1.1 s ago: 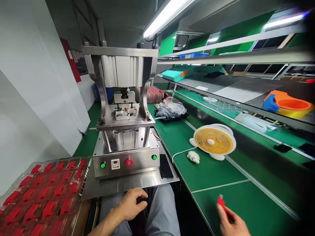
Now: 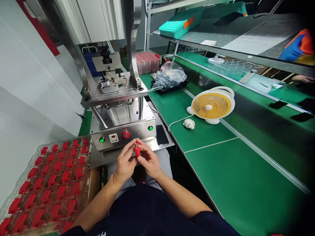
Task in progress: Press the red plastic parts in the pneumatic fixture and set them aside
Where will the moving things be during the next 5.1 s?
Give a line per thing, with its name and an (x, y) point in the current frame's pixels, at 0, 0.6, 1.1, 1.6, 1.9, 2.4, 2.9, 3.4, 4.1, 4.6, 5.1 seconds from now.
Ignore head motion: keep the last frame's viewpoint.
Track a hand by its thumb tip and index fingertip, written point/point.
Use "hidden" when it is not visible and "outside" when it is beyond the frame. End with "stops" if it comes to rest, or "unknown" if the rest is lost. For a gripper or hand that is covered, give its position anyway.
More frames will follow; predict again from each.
red plastic part with metal pin: (137, 151) (106, 113) (107, 84) stops
left hand: (137, 154)/(138, 143) (107, 121)/(104, 111) (107, 85)/(108, 86) (111, 85)/(111, 84) (90, 98)/(89, 90) (103, 142)/(94, 138) (103, 148)/(93, 144) (119, 171)/(119, 176) (121, 170)/(122, 173) stops
right hand: (139, 158)/(136, 146) (140, 159)/(138, 147) (144, 158)/(142, 147) (144, 155)/(142, 146) (151, 143)/(152, 137) (151, 128)/(155, 122) (156, 129)/(159, 125) (195, 137)/(197, 136) (194, 138)/(195, 137) stops

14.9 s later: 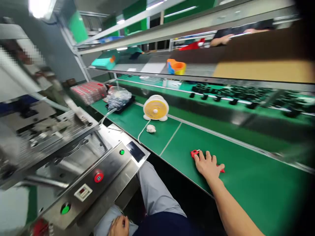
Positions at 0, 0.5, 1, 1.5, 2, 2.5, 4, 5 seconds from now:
red plastic part with metal pin: (195, 154) (174, 143) (141, 154) (108, 190) (88, 175) (50, 138) (55, 134) (55, 134)
red plastic part with metal pin: (221, 170) (192, 150) (186, 149) stops
left hand: (124, 217)/(127, 224) (121, 227)/(124, 231) (122, 202)/(123, 192) (109, 207)/(106, 189) (83, 191)/(79, 179) (45, 144)/(46, 139) (65, 214)/(51, 217) (46, 147)/(49, 143)
right hand: (198, 154)/(200, 152) (172, 142)/(174, 145) (141, 161)/(140, 156) (110, 206)/(101, 192) (114, 203)/(104, 184) (122, 196)/(115, 179) (123, 154)/(124, 147) (156, 143)/(156, 142)

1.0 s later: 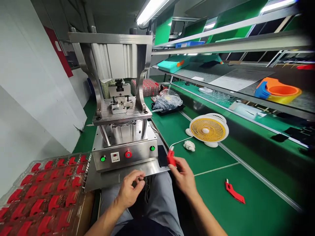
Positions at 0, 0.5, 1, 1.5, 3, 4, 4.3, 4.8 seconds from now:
red plastic part with metal pin: (171, 159) (136, 164) (130, 145) (118, 108) (120, 106) stops
left hand: (142, 182)/(145, 176) (136, 176)/(136, 163) (129, 152)/(129, 143) (118, 109)/(118, 107) (102, 159)/(95, 155) (119, 112)/(120, 110) (125, 108)/(122, 106) (125, 108)/(122, 106)
right hand: (172, 165)/(171, 160) (139, 175)/(139, 161) (141, 176)/(142, 158) (145, 178)/(145, 161) (154, 149)/(156, 144) (190, 161)/(189, 160) stops

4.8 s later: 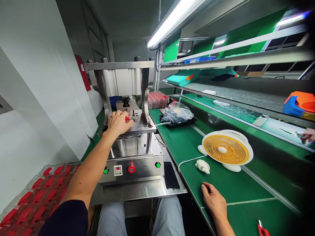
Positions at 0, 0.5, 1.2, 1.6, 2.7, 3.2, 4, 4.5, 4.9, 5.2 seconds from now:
red plastic part with metal pin: (127, 119) (127, 120) (116, 132) (107, 144) outside hidden hidden hidden hidden hidden
red plastic part with metal pin: (263, 231) (263, 231) (263, 231) (263, 231) (263, 231) (263, 231) (263, 231) (252, 225) (143, 195) (138, 194)
left hand: (130, 121)/(127, 119) (131, 121)/(127, 120) (118, 134)/(118, 127) (105, 149)/(106, 141) outside outside (120, 219)/(126, 225) (135, 212)/(139, 219) (140, 202)/(142, 190) (137, 201)/(139, 192)

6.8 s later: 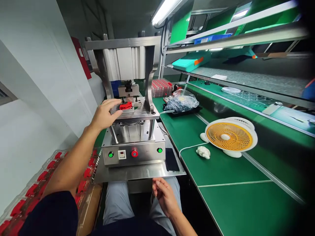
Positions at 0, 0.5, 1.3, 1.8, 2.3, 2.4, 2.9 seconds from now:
left hand: (120, 110)/(119, 104) (110, 154)/(103, 148) (105, 145)/(101, 137) (125, 108)/(127, 107) (130, 109)/(129, 105) (130, 108)/(130, 105) (132, 107)/(130, 106)
right hand: (156, 179)/(153, 179) (164, 152)/(167, 149) (189, 157)/(190, 156) (217, 175)/(216, 175) stops

